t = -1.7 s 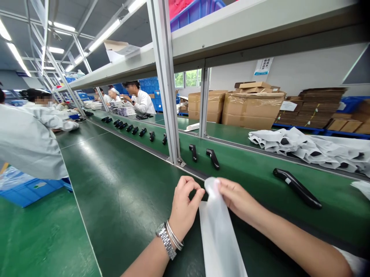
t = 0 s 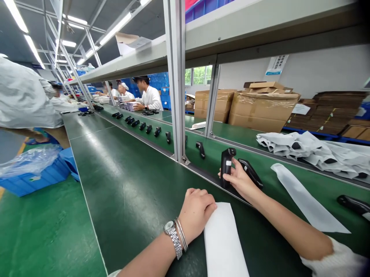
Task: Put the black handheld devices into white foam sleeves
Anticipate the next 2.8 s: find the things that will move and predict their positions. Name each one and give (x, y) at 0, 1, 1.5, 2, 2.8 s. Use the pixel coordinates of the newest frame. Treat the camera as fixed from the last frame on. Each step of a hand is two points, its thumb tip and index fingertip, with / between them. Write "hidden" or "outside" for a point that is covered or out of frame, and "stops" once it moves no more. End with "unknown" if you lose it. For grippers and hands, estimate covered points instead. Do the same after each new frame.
white foam sleeve: (224, 240) (224, 245) (263, 185) (249, 175) (249, 175)
black handheld device: hidden (196, 146) (196, 146) (200, 153) (219, 180)
left hand: (215, 204)/(214, 211) (208, 191)/(208, 197) (213, 213)/(207, 208) (211, 206)/(208, 211) (211, 207)/(210, 209)
right hand: (222, 172)/(228, 157) (214, 209)/(208, 217) (246, 159)/(245, 163) (203, 158)/(204, 154) (225, 177)/(234, 159)

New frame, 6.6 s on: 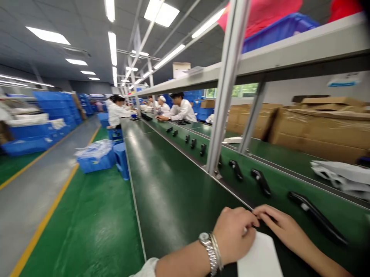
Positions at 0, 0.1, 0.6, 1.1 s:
black handheld device: (261, 182) (261, 182) (261, 182) (284, 186)
left hand: (253, 232)/(259, 230) (253, 230)/(261, 228) (254, 233)/(245, 222) (250, 221)/(245, 226)
right hand: (257, 211)/(255, 213) (264, 214)/(259, 218) (278, 196)/(272, 191) (286, 189)/(291, 182)

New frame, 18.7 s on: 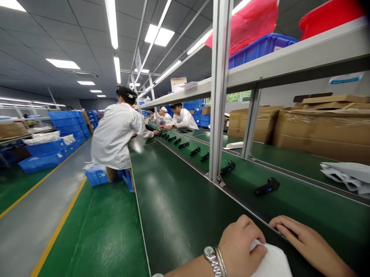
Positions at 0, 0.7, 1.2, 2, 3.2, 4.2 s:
black handheld device: (228, 168) (228, 168) (228, 168) (228, 168) (228, 168) (310, 200)
left hand: (266, 253)/(266, 247) (267, 252)/(268, 247) (270, 256)/(268, 249) (269, 258)/(269, 252) (256, 233)/(257, 233) (265, 240)/(259, 240)
right hand: (277, 227)/(274, 229) (279, 225)/(274, 230) (278, 227)/(274, 230) (277, 227)/(273, 231) (288, 214)/(280, 214) (288, 202)/(295, 184)

